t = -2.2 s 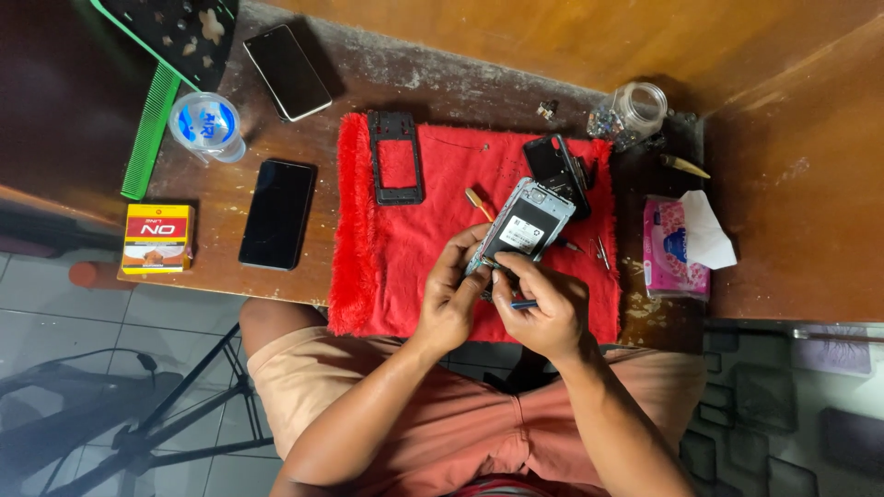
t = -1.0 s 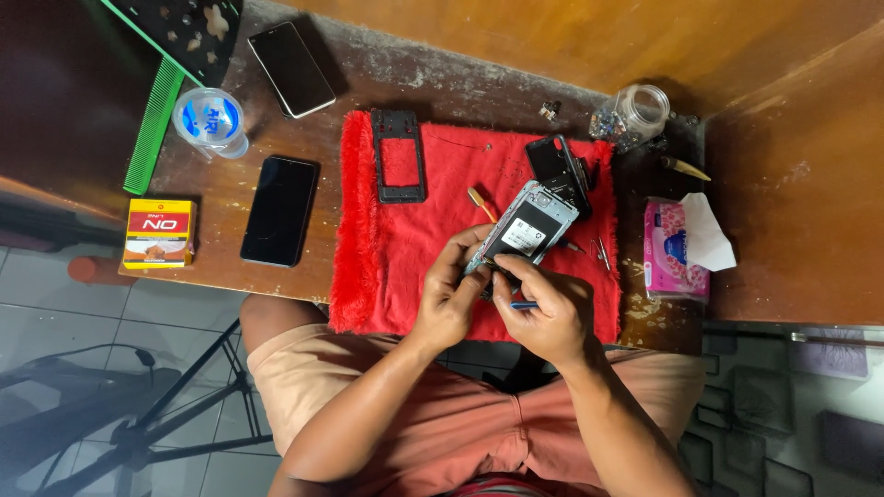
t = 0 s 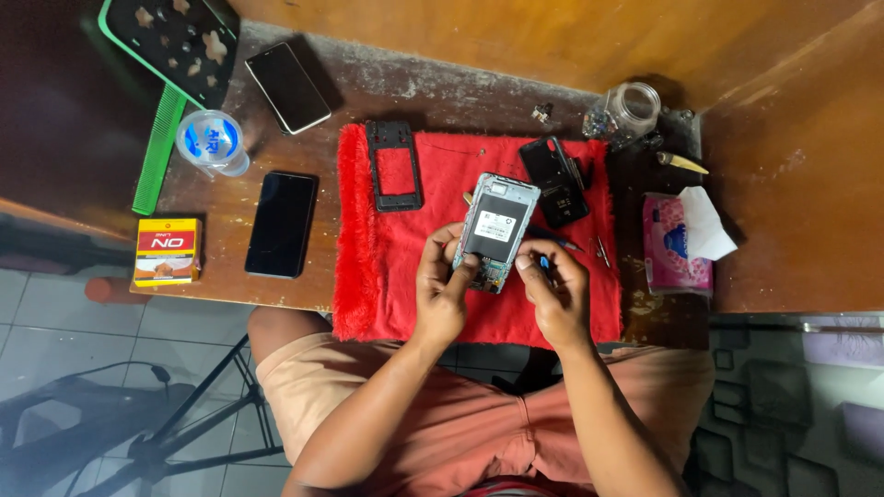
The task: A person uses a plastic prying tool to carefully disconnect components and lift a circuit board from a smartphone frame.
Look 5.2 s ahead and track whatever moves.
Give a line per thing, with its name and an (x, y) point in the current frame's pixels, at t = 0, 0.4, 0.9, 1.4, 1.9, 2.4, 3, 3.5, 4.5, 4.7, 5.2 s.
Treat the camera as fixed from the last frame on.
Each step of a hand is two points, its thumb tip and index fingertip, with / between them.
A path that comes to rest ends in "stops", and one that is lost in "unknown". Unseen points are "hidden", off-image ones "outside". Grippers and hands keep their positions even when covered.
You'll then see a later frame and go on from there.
opened smartphone with exposed circuit board: (495, 232) (503, 242) (516, 262) (492, 278) (496, 270) (469, 277) (483, 300) (479, 293) (485, 300) stops
blue plastic prying tool: (546, 265) (547, 277) (552, 286) (557, 295) (562, 303) (518, 332) (550, 299) (549, 307) (558, 292) (548, 295) (536, 296)
left hand: (472, 256)/(464, 227) (482, 269)/(474, 236) (495, 286)/(492, 243) (476, 269)/(459, 220) (474, 265)/(474, 217) (491, 276)/(472, 249) (483, 268)/(485, 266) (481, 266)/(477, 250) (500, 285)/(482, 257) stops
right hand: (521, 262)/(517, 254) (519, 275)/(519, 268) (542, 276)/(544, 275) (575, 256)/(553, 258) (533, 293)/(535, 288) (483, 326)/(499, 316) (513, 290)/(517, 279) (511, 293)/(513, 286) (554, 289)/(544, 278) (542, 293)/(535, 283) (526, 292)/(525, 286)

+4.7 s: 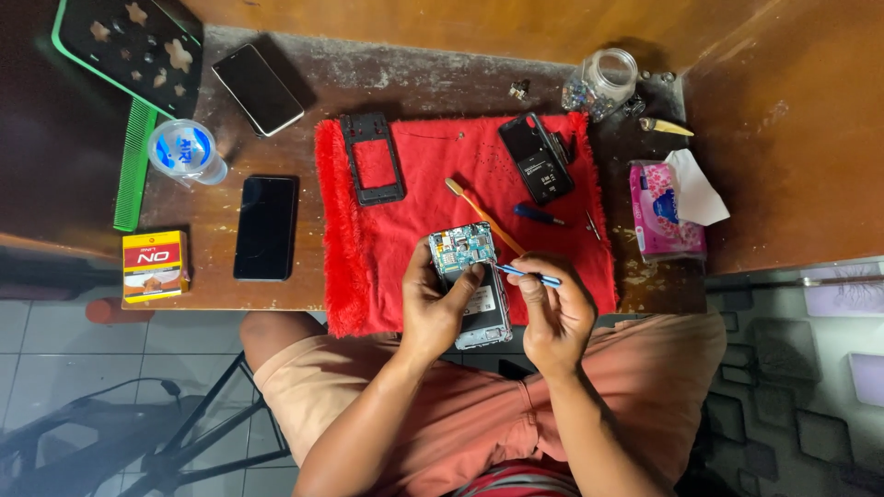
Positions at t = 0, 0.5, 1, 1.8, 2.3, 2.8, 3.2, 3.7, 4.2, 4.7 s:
opened smartphone with exposed circuit board: (471, 286) (469, 287) (464, 286) (457, 292) stops
blue plastic prying tool: (530, 275) (519, 277) (521, 272) (519, 283) (514, 284) (510, 292) (499, 320) (512, 283) (509, 278) (507, 291)
left hand: (483, 269)/(463, 243) (484, 271)/(463, 245) (479, 268)/(458, 247) (475, 273)/(452, 254) (476, 271)/(452, 254) (472, 268)/(449, 252) (468, 267)/(430, 242) stops
right hand: (525, 273)/(517, 264) (509, 274)/(507, 268) (520, 271)/(511, 265) (519, 281)/(512, 273) (514, 281)/(508, 277) (502, 290)/(499, 286) (481, 308)/(481, 303) (509, 282)/(501, 278) (502, 273)/(498, 271) (495, 287)/(493, 290)

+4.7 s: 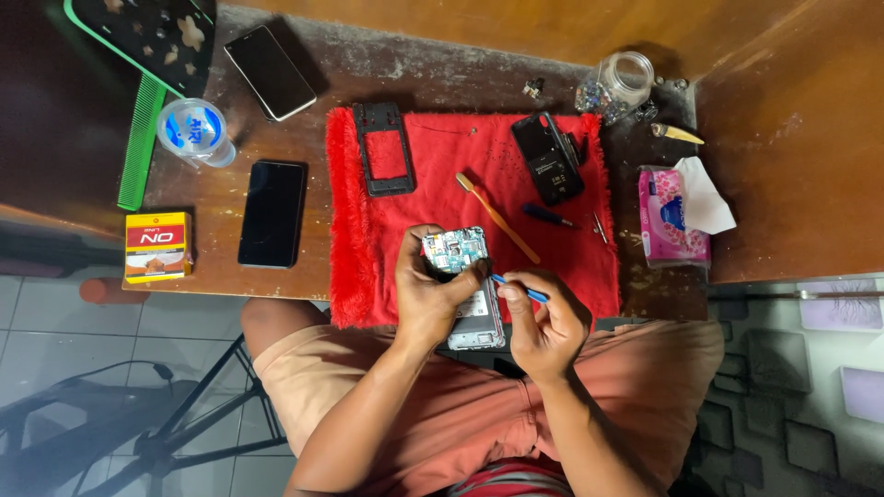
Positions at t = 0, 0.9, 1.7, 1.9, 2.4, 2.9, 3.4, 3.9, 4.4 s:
opened smartphone with exposed circuit board: (464, 287) (463, 291) (461, 285) (458, 283) (463, 268) (463, 276) stops
blue plastic prying tool: (519, 287) (525, 278) (518, 287) (514, 290) (517, 278) (529, 261) (520, 257) stops
left hand: (484, 270)/(444, 239) (483, 272)/(440, 237) (477, 262)/(437, 231) (473, 258)/(433, 229) (495, 268)/(454, 222) (494, 276)/(456, 233) (495, 282)/(462, 238) stops
right hand: (508, 283)/(506, 286) (522, 273)/(513, 277) (510, 279)/(506, 280) (508, 280)/(504, 282) (515, 269)/(511, 269) (530, 256)/(521, 256) (514, 251)/(510, 252) (515, 255)/(508, 253) (515, 258)/(510, 257)

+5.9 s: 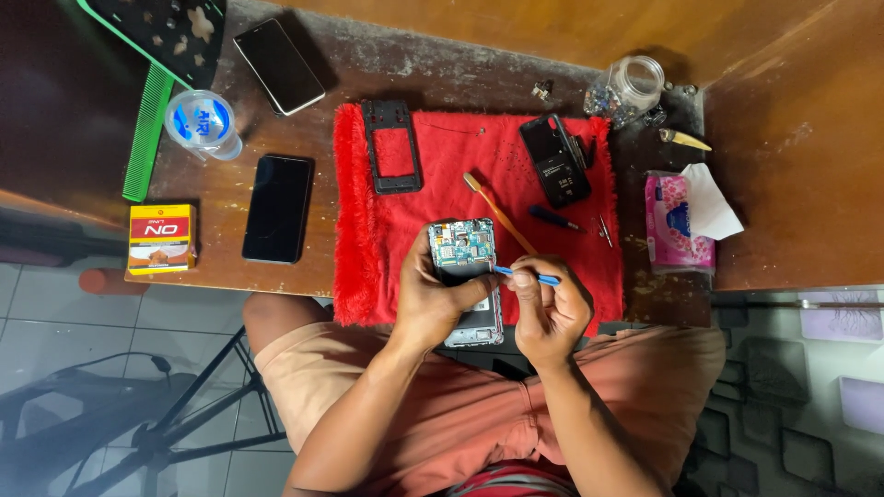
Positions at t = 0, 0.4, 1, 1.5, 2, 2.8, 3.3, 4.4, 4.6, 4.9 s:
opened smartphone with exposed circuit board: (466, 282) (465, 282) (467, 282) (466, 286) (463, 286) (441, 268) (443, 265) (447, 252) (465, 274) (475, 319)
blue plastic prying tool: (526, 275) (523, 274) (522, 278) (522, 285) (531, 274) (522, 284) (509, 277) (541, 283) (555, 263) (529, 275)
left hand: (499, 283)/(468, 239) (499, 284)/(468, 241) (498, 286)/(468, 239) (493, 275)/(467, 245) (493, 279)/(463, 249) (465, 247)/(428, 220) (466, 246)/(429, 219) (450, 238)/(406, 212) (448, 247)/(416, 198) (489, 300)/(500, 291)
right hand: (520, 269)/(515, 274) (516, 269)/(512, 275) (516, 272)/(512, 281) (514, 277)/(510, 285) (529, 267)/(520, 269) (517, 275)/(507, 280) (473, 276)/(479, 269) (503, 274)/(495, 261) (522, 264)/(509, 261) (509, 282)/(502, 291)

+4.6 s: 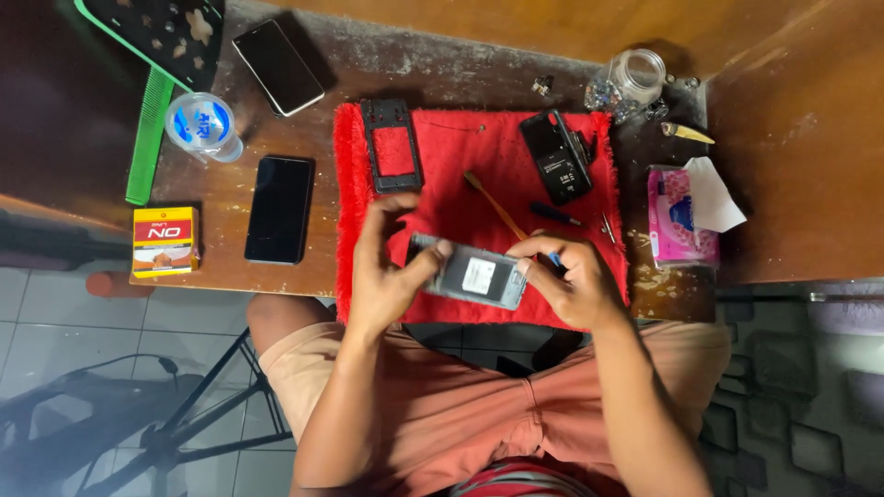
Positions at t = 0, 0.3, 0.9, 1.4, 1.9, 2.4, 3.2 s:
opened smartphone with exposed circuit board: (464, 272) (475, 316) (479, 300) (479, 296) stops
blue plastic prying tool: (554, 258) (528, 271) (550, 238) (544, 232) stops
left hand: (447, 245)/(413, 197) (488, 297)/(500, 287) (483, 277)/(489, 268) (481, 271)/(487, 264) stops
right hand: (521, 260)/(508, 257) (509, 278)/(502, 287) (508, 252)/(495, 240) (497, 250)/(490, 239) (508, 247)/(494, 233) (503, 242)/(492, 228) (501, 246)/(498, 233)

